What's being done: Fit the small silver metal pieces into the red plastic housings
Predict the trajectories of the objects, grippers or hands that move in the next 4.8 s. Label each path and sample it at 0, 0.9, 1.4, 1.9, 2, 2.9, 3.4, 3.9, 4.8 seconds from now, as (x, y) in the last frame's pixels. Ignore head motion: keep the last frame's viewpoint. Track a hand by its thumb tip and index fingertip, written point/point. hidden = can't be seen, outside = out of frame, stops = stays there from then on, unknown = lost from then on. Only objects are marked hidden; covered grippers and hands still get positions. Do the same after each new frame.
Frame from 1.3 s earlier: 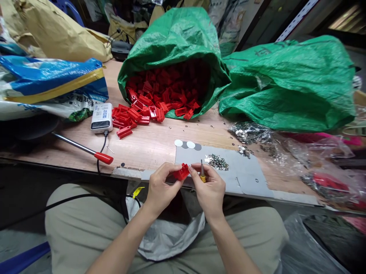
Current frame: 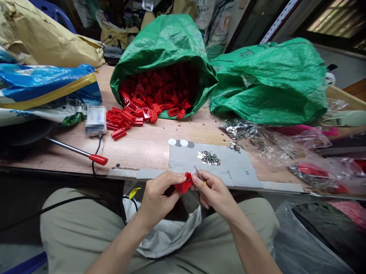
small yellow-handled screwdriver: (200, 176) (217, 170) (204, 149) (195, 161) (194, 160) (195, 169) (192, 169) stops
red plastic housing: (184, 183) (179, 171) stops
left hand: (183, 185)/(189, 182) (180, 178)/(182, 169) (178, 172)/(182, 164) (179, 172)/(184, 163) stops
right hand: (191, 176)/(192, 185) (201, 166)/(201, 169) (204, 153)/(201, 155) (187, 167)/(186, 168) (185, 166)/(185, 164) (196, 169)/(189, 168) (193, 170)/(186, 168) (193, 170)/(185, 167) (192, 170)/(186, 172)

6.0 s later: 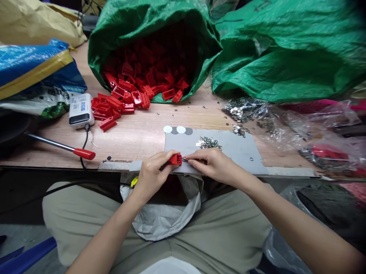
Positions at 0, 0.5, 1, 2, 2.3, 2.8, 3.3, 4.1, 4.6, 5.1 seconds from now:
small yellow-handled screwdriver: (188, 160) (188, 159) (189, 158) (181, 173) (179, 175) (179, 102) (201, 144) (256, 130) (258, 138) (264, 137)
red plastic housing: (176, 159) (175, 159) (176, 161) (171, 167) (170, 169) hidden hidden hidden hidden hidden
red plastic housing: (177, 97) (177, 97) (177, 97) (177, 97) (177, 97) (175, 98) (183, 128) (176, 159) (175, 158) (170, 153)
left hand: (174, 162)/(181, 153) (174, 162)/(181, 153) (171, 162)/(182, 154) (167, 163)/(174, 170) (166, 164)/(172, 171) (171, 202)/(171, 184) (170, 161)/(166, 141) (181, 163)/(180, 154) (178, 162)/(179, 149) (175, 160)/(165, 148)
right hand: (190, 161)/(181, 163) (189, 160)/(179, 161) (188, 159)/(186, 166) (186, 176)/(173, 159) (182, 175)/(170, 162) (179, 105)/(177, 91) (187, 141)/(181, 141) (245, 132)/(243, 133) (248, 137)/(244, 136) (244, 135)/(241, 132)

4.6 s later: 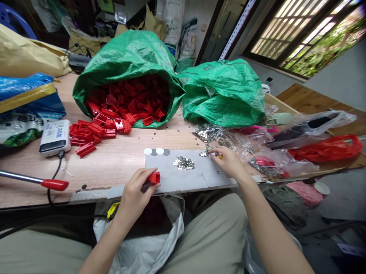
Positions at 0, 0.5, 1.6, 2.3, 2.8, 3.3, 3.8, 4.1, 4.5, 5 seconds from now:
small yellow-handled screwdriver: (218, 155) (219, 154) (170, 173) (172, 186) (180, 163) (176, 157) (178, 156) (177, 158) (180, 159) (173, 164)
red plastic housing: (154, 178) (148, 174) (149, 180) (151, 196) (150, 182) (148, 181) stops
left hand: (156, 182)/(157, 169) (153, 180)/(145, 169) (157, 184)/(150, 175) (161, 202)/(148, 196) (156, 184)/(153, 179) (155, 182)/(152, 177) stops
right hand: (211, 154)/(209, 154) (206, 153)/(204, 151) (159, 174)/(163, 184) (160, 192)/(163, 194) (177, 163)/(176, 166) (177, 161)/(178, 164) (180, 160)/(180, 161) (178, 161)/(179, 165) (179, 162)/(181, 164) (171, 162)/(169, 162)

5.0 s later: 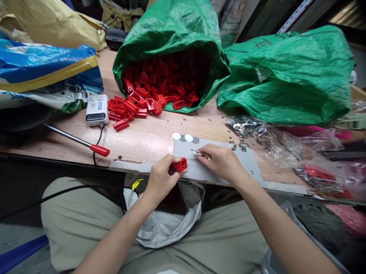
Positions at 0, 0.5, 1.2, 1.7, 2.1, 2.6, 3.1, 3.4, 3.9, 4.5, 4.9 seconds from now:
small yellow-handled screwdriver: (204, 155) (203, 151) (193, 155) (191, 154) (195, 163) stops
right hand: (201, 152)/(198, 152) (198, 153)/(197, 155) (186, 161)/(186, 155) (184, 160)/(184, 153) (196, 164)/(190, 163) (195, 163)/(189, 166) (194, 163)/(188, 166) (194, 163)/(190, 168) (194, 165)/(185, 165) (194, 165)/(186, 168) (193, 162)/(185, 163)

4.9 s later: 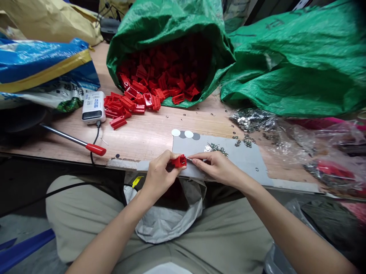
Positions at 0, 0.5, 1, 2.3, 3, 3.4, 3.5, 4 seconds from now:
small yellow-handled screwdriver: (193, 161) (191, 161) (192, 162) (199, 174) (188, 183) (181, 114) (170, 101) hidden
red plastic housing: (179, 161) (179, 162) (179, 161) (178, 161) (177, 175) (173, 196) hidden hidden
left hand: (183, 166)/(179, 162) (183, 166)/(178, 161) (183, 165)/(179, 162) (173, 154)/(179, 157) (171, 166)/(178, 172) (176, 206)/(176, 188) (176, 207)/(178, 187) (168, 156)/(165, 137)
right hand: (193, 160)/(184, 161) (192, 161)/(184, 162) (193, 163)/(185, 161) (200, 177)/(192, 157) (192, 184)/(180, 174) (168, 112)/(172, 110) (158, 103)/(164, 104) (188, 141)/(193, 151)

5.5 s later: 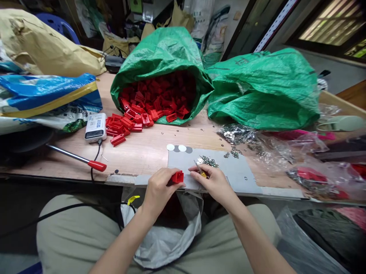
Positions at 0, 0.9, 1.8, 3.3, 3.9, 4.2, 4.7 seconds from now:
small yellow-handled screwdriver: (202, 174) (199, 180) (194, 171) hidden (205, 182) (198, 184) (201, 193)
red plastic housing: (177, 177) (177, 178) (178, 182) (178, 192) (179, 188) (180, 191) (188, 209)
left hand: (185, 183)/(181, 174) (185, 183)/(179, 172) (186, 187)/(179, 177) (187, 194)/(174, 182) (188, 193)/(182, 182) (185, 193)/(185, 185) (197, 216)/(193, 201)
right hand: (190, 172)/(188, 171) (186, 173)/(187, 166) (187, 175)/(187, 182) (299, 198)/(254, 191) (188, 183)/(188, 191) (183, 183)/(186, 191) (197, 202)/(189, 203)

